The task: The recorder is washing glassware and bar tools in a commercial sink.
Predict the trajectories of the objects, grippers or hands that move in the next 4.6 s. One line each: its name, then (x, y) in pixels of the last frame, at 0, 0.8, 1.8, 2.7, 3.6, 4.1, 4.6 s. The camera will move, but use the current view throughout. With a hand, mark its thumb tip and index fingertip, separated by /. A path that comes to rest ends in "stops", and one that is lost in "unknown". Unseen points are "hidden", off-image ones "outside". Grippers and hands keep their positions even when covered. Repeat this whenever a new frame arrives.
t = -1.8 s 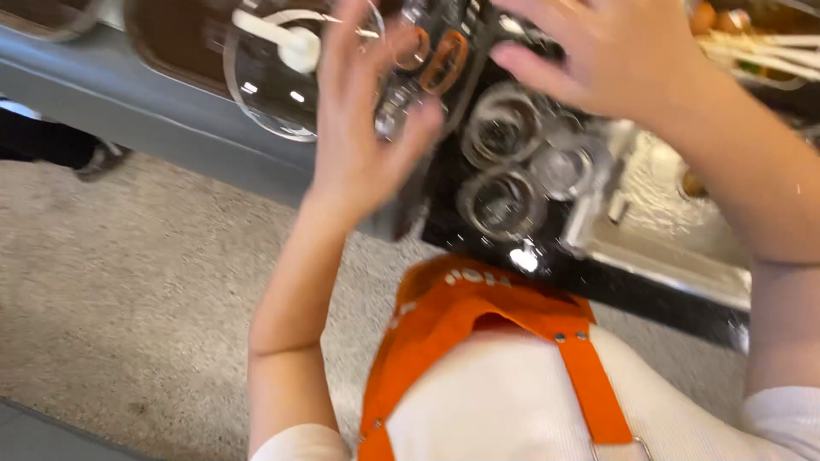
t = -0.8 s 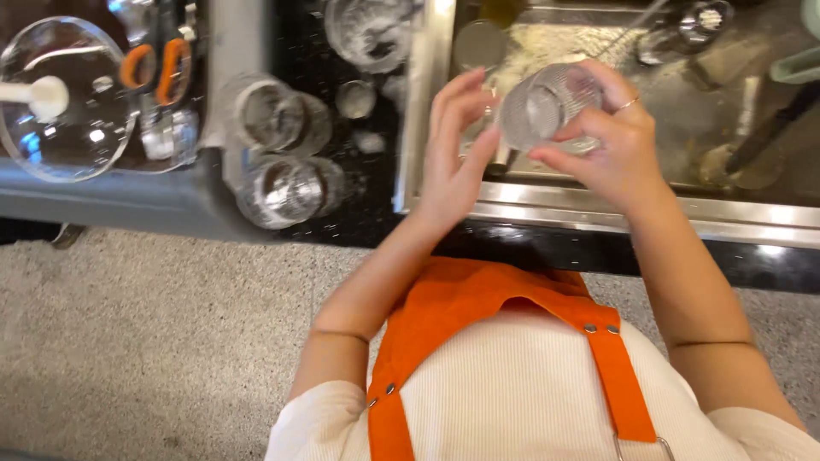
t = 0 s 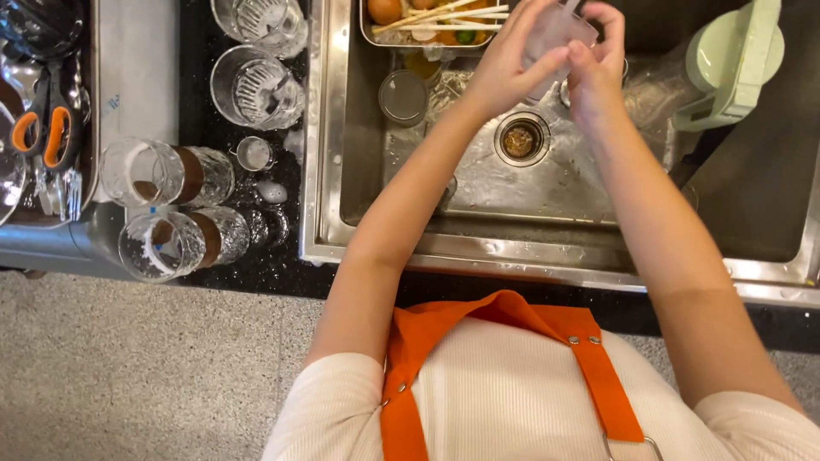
ribbed clear glass: (559, 38) (553, 37) (547, 22) (535, 17) (537, 45) (542, 31) (540, 43)
left hand: (560, 51)/outside (567, 58)/(549, 53) outside/(551, 13) (506, 15)/outside (521, 46)/(524, 35) (530, 44)/(512, 33) (512, 39)/(516, 39)
right hand: (576, 48)/(590, 9) (570, 35)/(532, 36) (600, 18)/(586, 20) (591, 1)/(577, 0) (577, 21)/(568, 29) outside/(543, 3) (570, 28)/(537, 29)

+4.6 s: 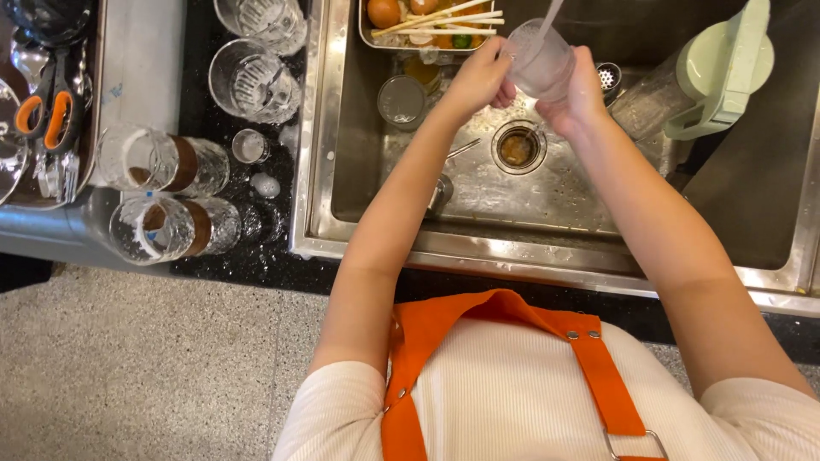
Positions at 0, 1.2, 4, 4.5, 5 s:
ribbed clear glass: (539, 60) (532, 115) hidden hidden hidden
metal spoon: (270, 87) (270, 87) (270, 87) (270, 87) (267, 65)
left hand: (512, 56)/(515, 55) (491, 89)/(529, 97) outside (204, 200)/(166, 163) (298, 184)/(284, 159)
right hand: (568, 46)/(535, 46) (521, 126)/(548, 76) unknown

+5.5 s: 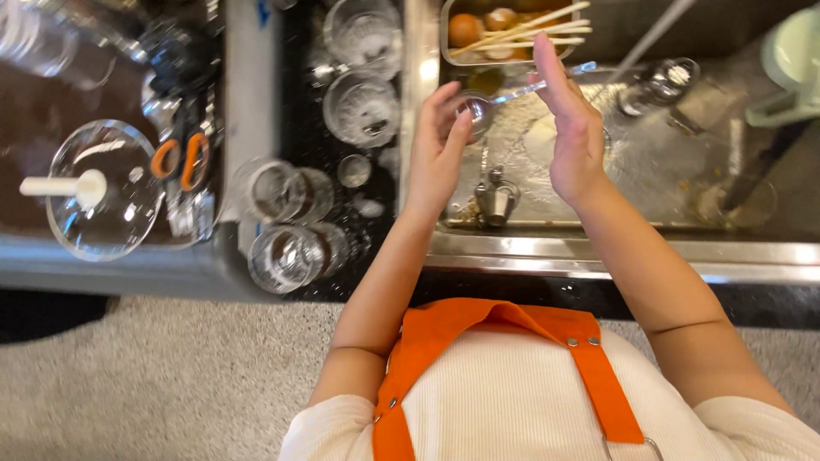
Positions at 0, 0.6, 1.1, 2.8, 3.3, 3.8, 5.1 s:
faceted glass tumbler: (363, 109) (363, 109) (363, 109) (363, 109) (363, 109) (363, 109) (602, 53)
metal spoon: (512, 95) (617, 73) hidden hidden hidden hidden hidden
left hand: (466, 113)/(457, 88) (612, 33)/(616, 26) (587, 60)/(574, 73) (383, 109)/(369, 113) (206, 123)/(197, 130) (301, 153)/(280, 142) (600, 44)/(594, 7)
right hand: (586, 120)/(548, 42) (622, 97)/(612, 98) (605, 33)/(597, 64) (437, 35)/(437, 43) unknown

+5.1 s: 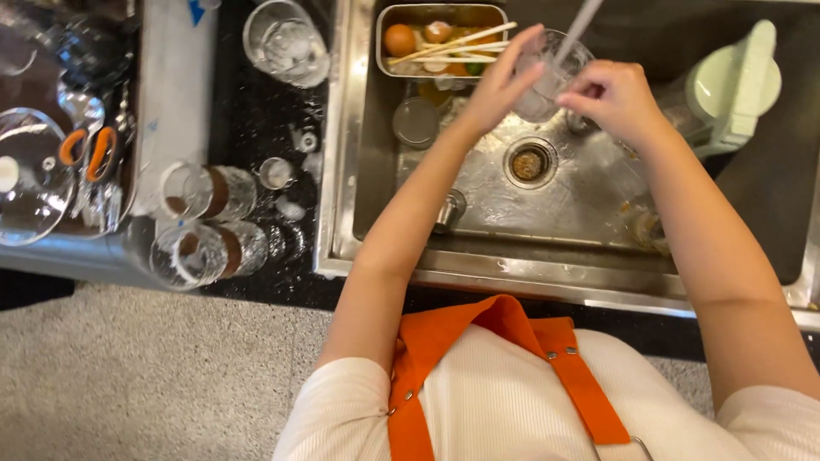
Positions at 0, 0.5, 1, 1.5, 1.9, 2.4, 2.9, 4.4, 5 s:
faceted glass tumbler: (551, 73) (544, 85) (542, 62) (538, 62) (532, 63) (538, 72) (541, 86) (555, 76) (537, 74)
left hand: (543, 66)/(541, 26) (535, 40)/(544, 55) (575, 76)/(550, 75) (538, 111)/(543, 102) (550, 108)/(557, 85) (513, 45)/(532, 61) (545, 61)/(540, 77) (542, 114)/(547, 92) (490, 55)/(504, 81)
right hand: (561, 101)/(571, 96) (586, 72)/(550, 81) (583, 51)/(531, 59) (582, 49)/(531, 54) (581, 48)/(531, 55) (562, 69)/(569, 30) (569, 49)/(537, 61) (558, 32)/(529, 62) (524, 93)/(557, 41)

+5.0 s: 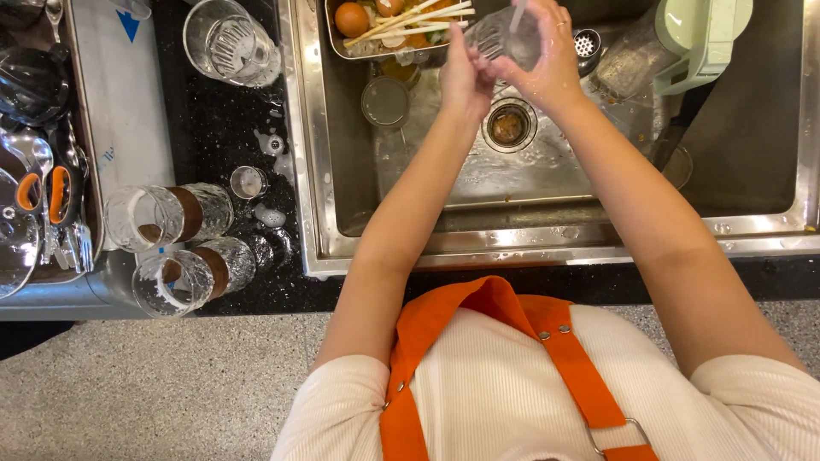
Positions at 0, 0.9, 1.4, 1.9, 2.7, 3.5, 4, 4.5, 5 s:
faceted glass tumbler: (504, 41) (521, 58) (495, 92) (495, 75) (534, 51) (524, 105) (407, 210) (219, 360) (123, 328)
left hand: (452, 27)/(471, 53) (533, 29)/(509, 48) (466, 72)/(481, 76) (465, 66)/(477, 73) (453, 72)/(504, 72) (511, 195)/(456, 124) (386, 309)/(347, 258) (241, 395)/(201, 386) (156, 355)/(66, 331)
right hand: (489, 66)/(517, 4) (544, 25)/(527, 45) unknown

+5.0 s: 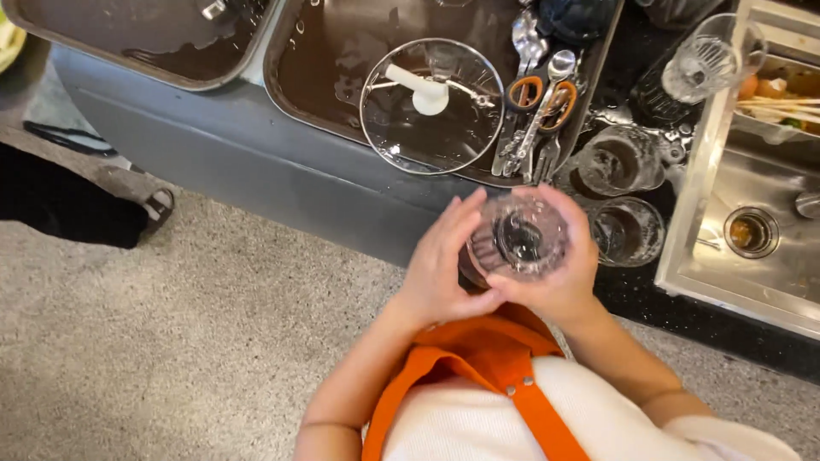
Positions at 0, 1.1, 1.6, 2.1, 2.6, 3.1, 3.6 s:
faceted glass tumbler: (516, 238) (379, 3) outside outside outside outside hidden
left hand: (504, 283)/(481, 212) (375, 72)/outside unknown
right hand: (492, 276)/(545, 190) (360, 48)/outside unknown

